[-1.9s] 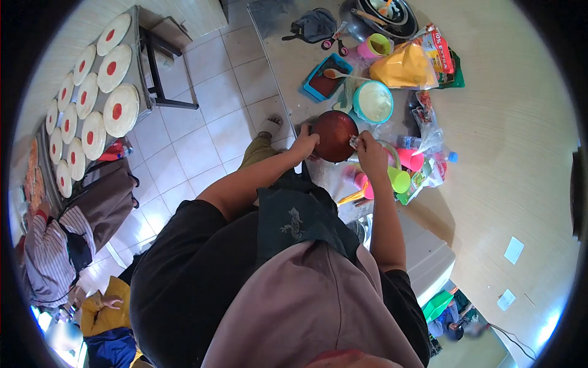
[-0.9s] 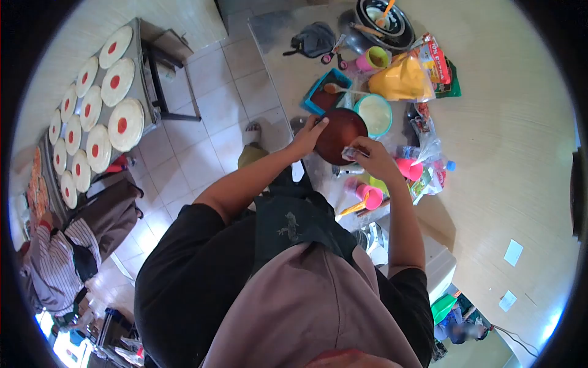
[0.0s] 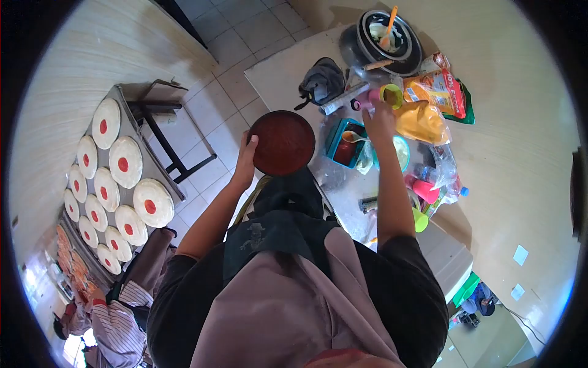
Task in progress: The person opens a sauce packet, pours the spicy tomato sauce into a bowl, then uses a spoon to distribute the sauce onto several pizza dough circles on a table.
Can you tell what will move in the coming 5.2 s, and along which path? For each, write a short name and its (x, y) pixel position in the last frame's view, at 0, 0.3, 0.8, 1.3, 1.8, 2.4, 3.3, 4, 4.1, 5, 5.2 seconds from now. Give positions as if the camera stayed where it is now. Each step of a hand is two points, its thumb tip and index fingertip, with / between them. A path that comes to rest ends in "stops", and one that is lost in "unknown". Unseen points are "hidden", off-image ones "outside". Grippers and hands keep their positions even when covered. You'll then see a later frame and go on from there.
dark round sauce bowl: (281, 143) (284, 145) (276, 191) (279, 215) (200, 258) (143, 315) (115, 300) (118, 280) (121, 279) (113, 276) (112, 277)
white plastic spoon: (358, 138) (358, 138) (368, 144) (383, 164) (204, 282) (131, 318) (108, 287) (97, 268) (99, 267) (106, 269) (105, 270)
left hand: (251, 136)/(253, 130) (256, 141)/(262, 134) (247, 201)/(252, 183) (252, 233)/(258, 208) (186, 281)/(190, 252) (145, 329)/(147, 313) (118, 312)/(123, 301) (120, 291)/(124, 284) (122, 289)/(125, 282) (113, 285)/(117, 279) (112, 286)/(116, 280)
right hand: (365, 111)/(372, 101) (375, 144)/(374, 130) (382, 143)/(381, 141) (396, 166)/(393, 161) (223, 291)/(214, 289) (134, 323)/(131, 324) (103, 287)/(103, 286) (92, 268)/(93, 267) (95, 267)/(95, 267) (103, 270)/(104, 269) (102, 269)/(102, 268)

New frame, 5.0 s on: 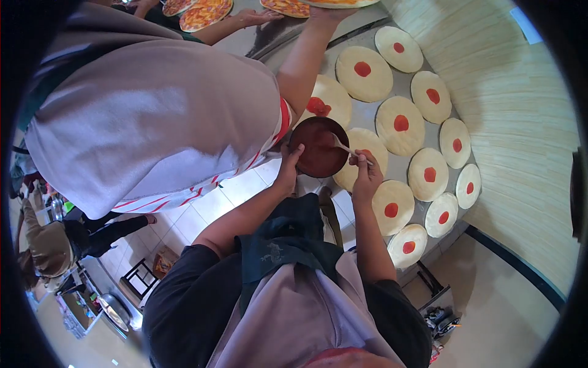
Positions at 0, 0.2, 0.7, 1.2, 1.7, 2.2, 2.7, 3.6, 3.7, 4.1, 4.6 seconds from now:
dark round sauce bowl: (319, 147) (319, 146) (314, 145) (305, 147) (317, 142) (315, 143) (303, 147) (337, 128) (341, 126) (347, 107) (350, 95)
white plastic spoon: (346, 148) (346, 144) (347, 131) (337, 117) (344, 140) (343, 138) (326, 117) (365, 125) (368, 122) (386, 92) (394, 80)
left hand: (301, 145)/(293, 136) (302, 143)/(294, 136) (296, 144)/(289, 134) (287, 147)/(285, 144) (299, 141)/(293, 135) (297, 142)/(292, 136) (284, 145)/(280, 141) (321, 125)/(314, 124) (324, 122)/(317, 122) (330, 102)/(324, 105) (335, 91)/(328, 96)
right hand: (360, 157)/(356, 152) (367, 158)/(362, 153) (373, 143)/(368, 139) (352, 129)/(350, 124) (359, 149)/(355, 145) (369, 149)/(363, 144) (336, 129)/(334, 124) (387, 140)/(381, 135) (389, 137)/(384, 133) (409, 108)/(403, 103) (409, 93)/(406, 89)

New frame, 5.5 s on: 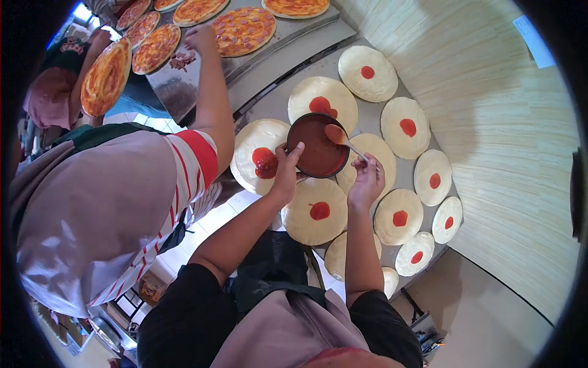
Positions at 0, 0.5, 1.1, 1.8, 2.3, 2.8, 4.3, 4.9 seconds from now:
dark round sauce bowl: (318, 145) (306, 146) (311, 147) (303, 147) (324, 134) (346, 123) (367, 96) (361, 94)
white plastic spoon: (349, 144) (337, 121) (342, 152) (344, 121) (355, 138) (376, 127) (392, 101) (403, 73)
left hand: (299, 144)/(294, 143) (287, 146)/(283, 147) (291, 147)/(286, 147) (282, 147)/(282, 149) (308, 132)/(296, 135) (331, 117)/(322, 121) (356, 88)/(344, 97) (350, 86)/(338, 94)
right hand: (373, 161)/(367, 155) (346, 132)/(345, 126) (356, 162)/(350, 157) (361, 137)/(360, 131) (366, 147)/(365, 143) (395, 144)/(391, 138) (409, 116)/(405, 112) (420, 90)/(416, 87)

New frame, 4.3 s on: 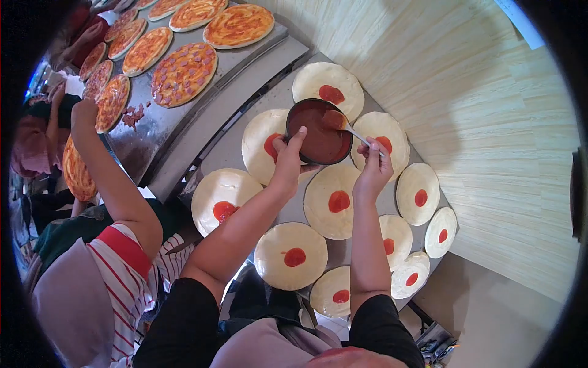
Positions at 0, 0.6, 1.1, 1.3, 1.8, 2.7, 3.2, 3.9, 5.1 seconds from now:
dark round sauce bowl: (319, 132) (312, 130) (315, 130) (317, 132) (315, 133) (348, 153) (372, 167) (370, 172) (366, 171)
white plastic spoon: (351, 130) (359, 92) (350, 134) (346, 136) (348, 125) (371, 162) (396, 172) (415, 177) (408, 160)
left hand: (302, 128)/(295, 136) (294, 126)/(288, 133) (298, 125)/(288, 134) (298, 127)/(289, 135) (295, 128)/(290, 137) (338, 147)/(320, 150) (362, 159)/(342, 162) (363, 166)/(342, 168) (358, 165)/(336, 166)
right hand: (374, 144)/(369, 139) (384, 109)/(379, 105) (366, 142)/(366, 138) (363, 143)/(358, 141) (378, 139)/(369, 134) (387, 170)/(383, 166) (416, 190)/(411, 184) (426, 193)/(425, 188) (411, 173)/(411, 167)

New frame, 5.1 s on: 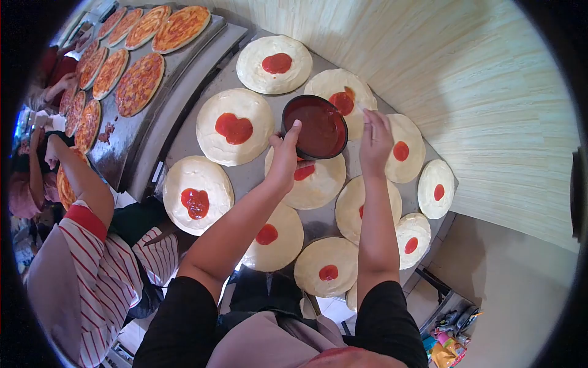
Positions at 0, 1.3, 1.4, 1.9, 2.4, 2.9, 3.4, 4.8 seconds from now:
dark round sauce bowl: (315, 127) (315, 128) (314, 129) (310, 150) (278, 173) (257, 186) (267, 190) (265, 193)
white plastic spoon: (359, 104) (356, 105) (364, 106) (342, 151) (335, 166) (315, 192) (301, 194) (301, 191)
left hand: (298, 120)/(286, 130) (296, 121)/(288, 131) (296, 122)/(286, 132) (290, 146)/(282, 148) (254, 173)/(255, 172) (235, 189)/(234, 186) (245, 195)/(241, 186) (242, 196)/(239, 188)
right hand: (367, 118)/(365, 111) (364, 118)/(363, 111) (373, 122)/(372, 114) (361, 161)/(355, 156) (367, 186)/(361, 180) (335, 212)/(333, 205) (326, 212)/(320, 205) (327, 211)/(322, 202)

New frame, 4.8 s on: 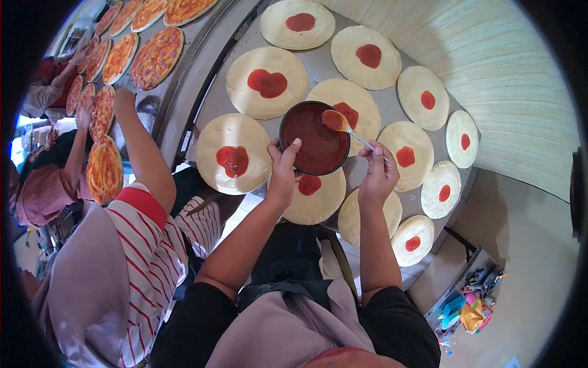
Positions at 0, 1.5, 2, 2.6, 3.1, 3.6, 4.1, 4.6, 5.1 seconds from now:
dark round sauce bowl: (315, 138) (299, 185) (264, 228) (295, 225) (290, 227) (273, 230) (296, 225) (290, 230) (306, 239)
white plastic spoon: (352, 132) (330, 178) (315, 212) (321, 217) (324, 215) (321, 212) (322, 217) (321, 214) (335, 227)
left hand: (295, 141)/(285, 138) (277, 192)/(272, 182) (248, 241)/(246, 230) (280, 239)/(270, 225) (276, 242)/(269, 228) (261, 244)/(256, 234) (281, 239)/(273, 227) (275, 243)/(270, 232) (293, 250)/(284, 238)
right hand: (379, 149)/(372, 142) (356, 193)/(351, 187) (331, 225)/(327, 219) (338, 221)/(334, 218) (355, 219)/(348, 216) (335, 227)/(332, 221) (338, 220)/(334, 217) (351, 220)/(344, 216) (353, 238)/(351, 235)

